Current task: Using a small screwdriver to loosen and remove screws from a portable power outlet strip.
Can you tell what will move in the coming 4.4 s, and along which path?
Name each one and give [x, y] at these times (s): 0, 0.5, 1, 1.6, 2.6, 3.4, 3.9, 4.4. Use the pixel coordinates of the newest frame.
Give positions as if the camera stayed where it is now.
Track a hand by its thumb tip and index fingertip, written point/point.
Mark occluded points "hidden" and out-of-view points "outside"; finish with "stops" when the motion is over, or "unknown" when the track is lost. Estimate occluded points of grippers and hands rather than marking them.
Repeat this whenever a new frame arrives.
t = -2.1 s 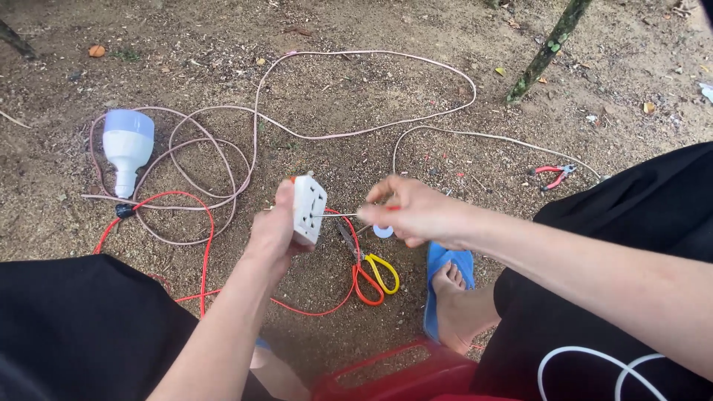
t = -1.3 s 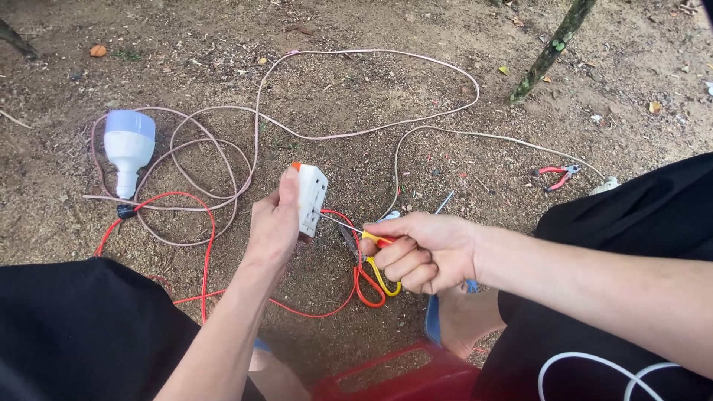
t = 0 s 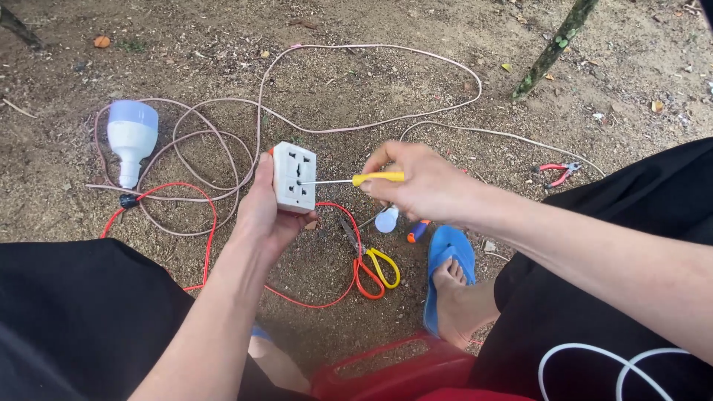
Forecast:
white and orange power outlet strip: [294, 177] [304, 189] [298, 191] [292, 188] [295, 197] [305, 202] [304, 196] [322, 207]
yellow and red screwdriver: [361, 179] [355, 203] [357, 210] [359, 199] [357, 192] [356, 198] [361, 210] [383, 207]
left hand: [262, 150]/[298, 163] [279, 160]/[305, 186] [270, 162]/[298, 191] [264, 166]/[310, 173] [273, 173]/[319, 185] [279, 171]/[308, 195] [288, 164]/[302, 193] [302, 174]/[321, 204]
right hand: [370, 188]/[368, 178] [358, 202]/[363, 212] [353, 205]/[343, 217] [355, 196]/[350, 209] [359, 199]/[346, 198] [358, 198]/[347, 199] [362, 201]/[353, 218] [373, 214]/[373, 188]

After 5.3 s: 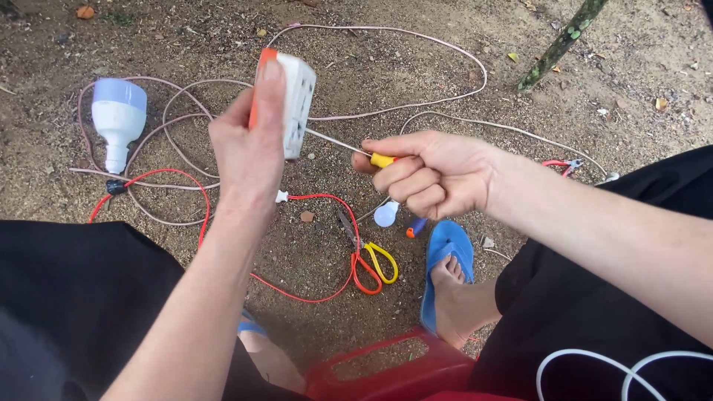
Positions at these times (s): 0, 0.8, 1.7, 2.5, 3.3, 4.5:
white and orange power outlet strip: [292, 104] [309, 178] [298, 142] [275, 150] [276, 157] [334, 150]
yellow and red screwdriver: [378, 159] [377, 171] [371, 183] [359, 194] [386, 163] [379, 168]
left hand: [276, 75]/[279, 83] [289, 144]/[321, 175] [277, 109]/[295, 130] [243, 112]/[279, 122] [229, 134]/[302, 128] [321, 134]/[332, 165]
right hand: [372, 146]/[364, 161] [377, 170]/[380, 182] [357, 173]/[366, 182] [350, 185]/[342, 194] [370, 169]/[367, 191] [351, 150]/[377, 166]

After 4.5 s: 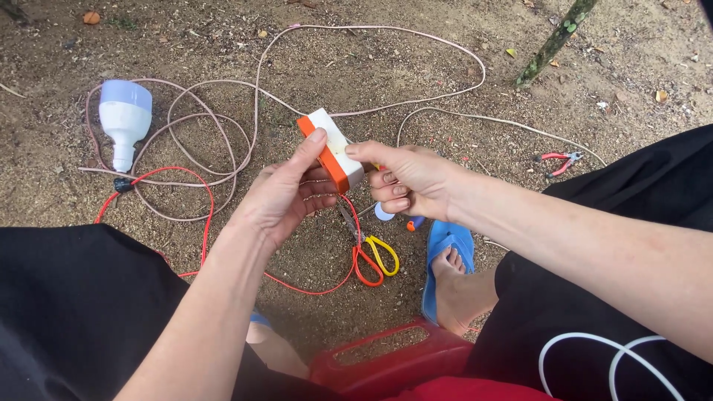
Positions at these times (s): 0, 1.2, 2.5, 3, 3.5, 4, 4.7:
white and orange power outlet strip: [331, 150] [286, 169] [294, 166] [315, 201] [311, 205] [306, 164] [316, 209]
yellow and red screwdriver: [375, 167] [354, 166] [350, 180] [375, 200] [355, 210] [376, 199] [367, 211]
left hand: [318, 134]/[329, 165] [258, 144]/[295, 159] [276, 138]/[289, 155] [298, 164]/[315, 190] [296, 170]/[312, 194] [290, 136]/[294, 151] [302, 177]/[314, 201]
right hand: [348, 150]/[374, 165] [356, 180]/[336, 175] [353, 171]/[344, 177] [366, 173]/[369, 174] [361, 204]/[364, 208] [375, 195]/[368, 206] [373, 209]/[373, 218]

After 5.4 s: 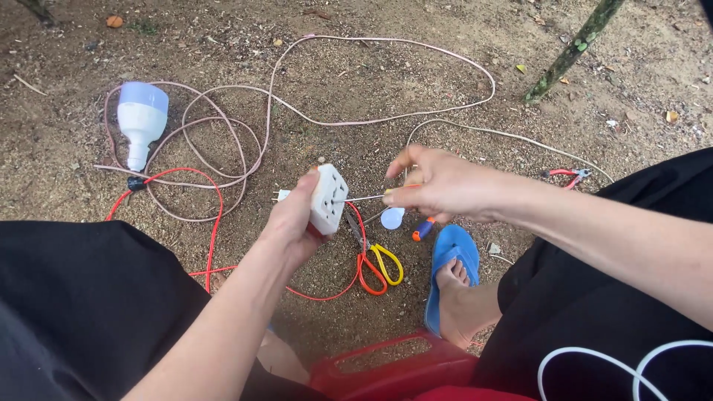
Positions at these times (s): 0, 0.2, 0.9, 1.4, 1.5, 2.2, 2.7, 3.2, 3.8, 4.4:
white and orange power outlet strip: [328, 199] [327, 214] [326, 203] [320, 190] [328, 205] [327, 208] [311, 151] [319, 202] [337, 152] [345, 155]
yellow and red screwdriver: [389, 195] [381, 187] [372, 215] [381, 190] [387, 189] [374, 212] [385, 184] [390, 178] [390, 145] [388, 154]
left hand: [309, 166]/[327, 189] [311, 182]/[332, 209] [320, 171]/[323, 196] [300, 161]/[319, 180] [310, 173]/[327, 196] [313, 178]/[327, 198] [291, 122]/[297, 139] [299, 171]/[319, 192] [325, 138]/[336, 142] [335, 143]/[341, 154]
right hand: [389, 198]/[389, 186] [383, 190]/[383, 182] [375, 213]/[377, 238] [379, 191]/[380, 189] [389, 201]/[385, 193] [383, 212]/[392, 238] [373, 171]/[365, 198] [385, 183]/[380, 185] [358, 149]/[374, 157] [364, 167]/[372, 174]

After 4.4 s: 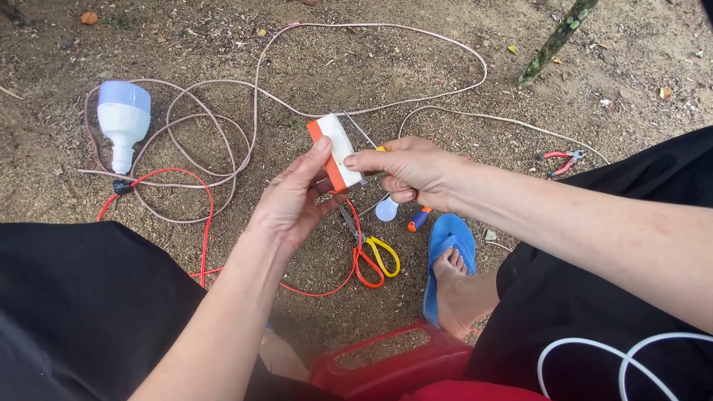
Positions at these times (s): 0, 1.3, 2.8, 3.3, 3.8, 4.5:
white and orange power outlet strip: [335, 153] [319, 182] [273, 173] [282, 175] [285, 197] [304, 216]
yellow and red screwdriver: [380, 149] [365, 193] [357, 166] [357, 173] [364, 194] [364, 203]
left hand: [323, 141]/[332, 151] [312, 159]/[305, 181] [240, 150]/[279, 149] [253, 148]/[279, 145] [295, 186]/[296, 185] [310, 195]/[300, 209]
right hand: [355, 164]/[365, 170] [337, 188]/[335, 198] [355, 183]/[327, 173] [350, 183]/[325, 180] [349, 184]/[329, 203] [362, 208]/[354, 217]

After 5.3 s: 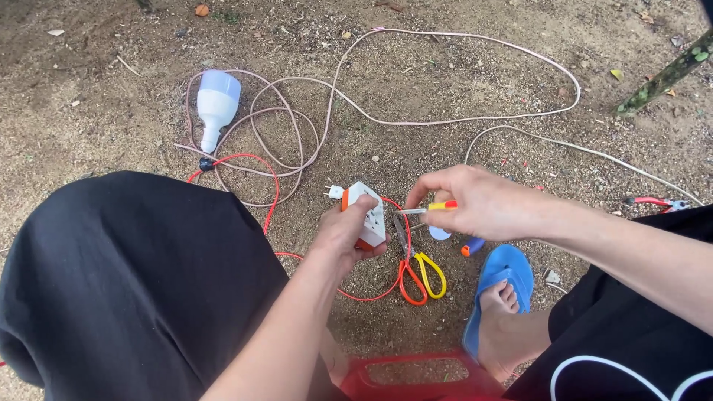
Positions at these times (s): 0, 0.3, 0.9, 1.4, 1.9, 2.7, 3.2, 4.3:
white and orange power outlet strip: [367, 216] [370, 218] [374, 217] [375, 215] [376, 225] [350, 167] [351, 171] [350, 195]
yellow and red screwdriver: [435, 207] [437, 214] [429, 215] [445, 219] [441, 220] [438, 166] [427, 177] [413, 220]
left hand: [373, 201]/[360, 211] [377, 201]/[363, 212] [376, 197]/[379, 212] [379, 201]/[388, 204] [382, 212]/[384, 218] [314, 148]/[353, 139] [318, 146]/[354, 148] [329, 163]/[346, 182]
right hand: [431, 218]/[413, 216] [429, 219]/[411, 226] [426, 216]/[411, 221] [434, 212]/[415, 223] [441, 225]/[424, 227] [435, 177]/[406, 157] [431, 190]/[399, 183] [402, 211]/[387, 224]

